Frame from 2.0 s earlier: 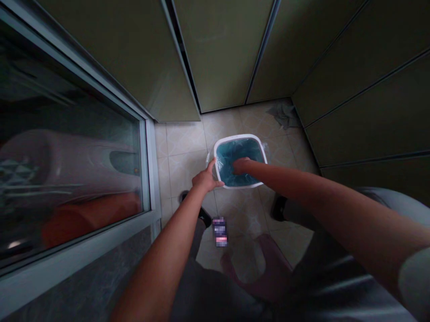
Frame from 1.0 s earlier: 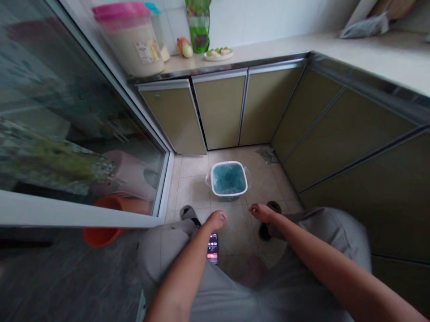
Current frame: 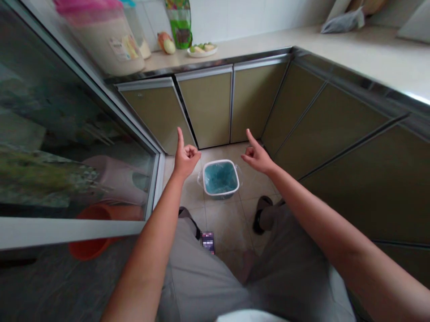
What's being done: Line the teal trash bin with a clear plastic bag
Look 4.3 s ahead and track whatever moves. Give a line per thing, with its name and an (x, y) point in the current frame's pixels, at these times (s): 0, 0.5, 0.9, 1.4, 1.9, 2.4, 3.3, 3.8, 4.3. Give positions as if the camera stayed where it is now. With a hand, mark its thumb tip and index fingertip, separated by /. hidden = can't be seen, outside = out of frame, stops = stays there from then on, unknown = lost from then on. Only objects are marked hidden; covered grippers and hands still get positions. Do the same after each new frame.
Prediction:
white hinged bin rim: (220, 177) (220, 177) (221, 177) (221, 174) (216, 156) (215, 147) stops
left hand: (201, 153)/(182, 131) (207, 202)/(208, 199) (212, 212)/(213, 205) (212, 206)/(215, 200) (211, 208)/(214, 194) (209, 210)/(213, 194) (201, 185)/(201, 184) (201, 179)/(198, 179) (200, 171)/(201, 175)
right hand: (244, 156)/(249, 132) (239, 191)/(237, 189) (234, 193)/(232, 192) (233, 185)/(232, 185) (227, 150)/(227, 149) (226, 147)/(224, 133) (238, 159)/(236, 152) (240, 176)/(240, 176) (243, 164)/(248, 169)

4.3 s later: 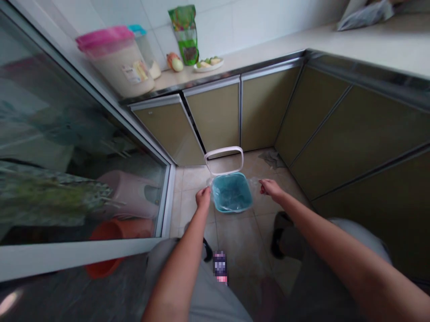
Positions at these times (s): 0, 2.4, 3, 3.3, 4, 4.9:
white hinged bin rim: (224, 161) (224, 161) (224, 161) (224, 161) (224, 162) (231, 194)
clear plastic bag: (232, 192) (239, 228) (236, 221) (240, 217) (232, 220) (235, 230)
left hand: (209, 187)/(210, 192) (207, 221)/(207, 220) (201, 207)/(205, 201) (207, 202)/(210, 198) (205, 200)/(207, 198) (225, 218)/(217, 222)
right hand: (256, 179)/(262, 184) (266, 205)/(269, 209) (262, 197)/(266, 201) (267, 197)/(270, 194) (239, 156)/(234, 148) (262, 231)/(269, 238)

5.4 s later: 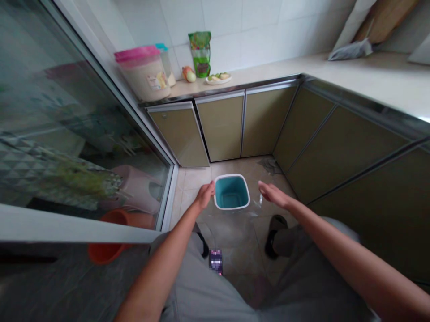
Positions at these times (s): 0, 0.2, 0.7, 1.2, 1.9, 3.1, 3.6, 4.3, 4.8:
white hinged bin rim: (231, 191) (231, 191) (231, 191) (231, 191) (231, 190) (224, 167) (226, 161) stops

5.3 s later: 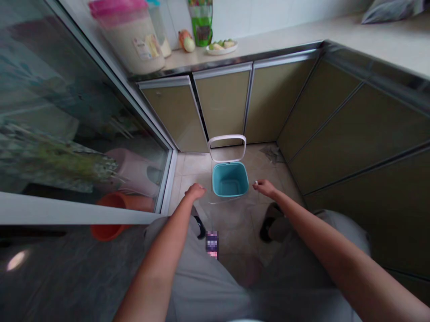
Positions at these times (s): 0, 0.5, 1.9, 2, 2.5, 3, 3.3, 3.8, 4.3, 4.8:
clear plastic bag: (229, 207) (234, 212) (254, 268) (246, 270) (246, 209) (239, 160) (238, 163) (230, 157) (231, 167) (237, 175)
left hand: (208, 188)/(203, 191) (201, 191)/(200, 194) (239, 276)/(227, 274) (234, 262)/(224, 260) (189, 143)/(191, 137) (182, 123)/(159, 53) (183, 152)/(171, 110) (191, 171)/(185, 138) (200, 182)/(196, 155) (204, 172)/(205, 169)
right hand: (253, 186)/(256, 189) (266, 188)/(270, 193) (286, 311)/(293, 309) (285, 296)/(290, 293) (299, 147)/(300, 151) (290, 89)/(286, 78) (277, 111)/(275, 89) (270, 134)/(266, 112) (266, 158)/(262, 142) (272, 157)/(279, 158)

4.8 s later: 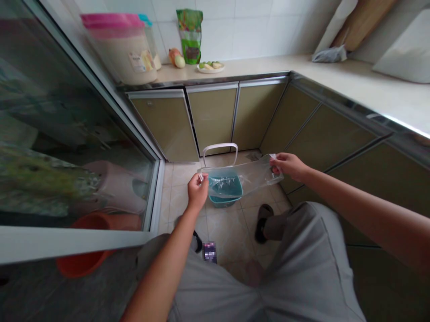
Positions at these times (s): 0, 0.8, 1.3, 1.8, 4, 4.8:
clear plastic bag: (239, 179) (235, 175) (230, 178) (229, 177) (223, 183) (225, 183)
left hand: (207, 179)/(207, 176) (201, 176)/(202, 170) (201, 168)/(203, 164) (209, 164)/(211, 162) (215, 185)/(214, 185) (209, 179)/(205, 177)
right hand: (267, 161)/(273, 162) (225, 181)/(222, 183) (222, 191)/(219, 177) (216, 192)/(215, 183) (222, 187)/(222, 186) (241, 175)/(242, 169)

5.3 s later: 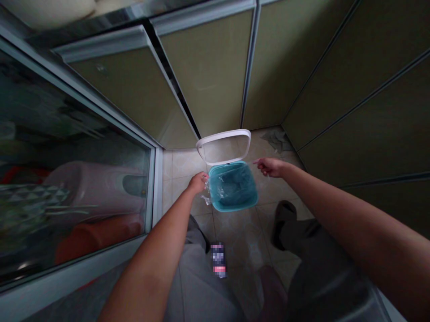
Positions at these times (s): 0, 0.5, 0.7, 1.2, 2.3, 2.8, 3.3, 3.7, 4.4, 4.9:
left hand: (208, 178)/(209, 179) (209, 180)/(208, 178) (206, 177)/(207, 177) (206, 172)/(207, 173) (207, 169)/(208, 170) (204, 181)/(205, 181) (200, 196)/(189, 188) (207, 194)/(206, 188) (214, 201)/(216, 201) (216, 213)/(217, 214)
right hand: (256, 163)/(254, 163) (262, 170)/(263, 170) (258, 164)/(258, 163) (247, 167)/(247, 165) (254, 161)/(257, 164) unknown

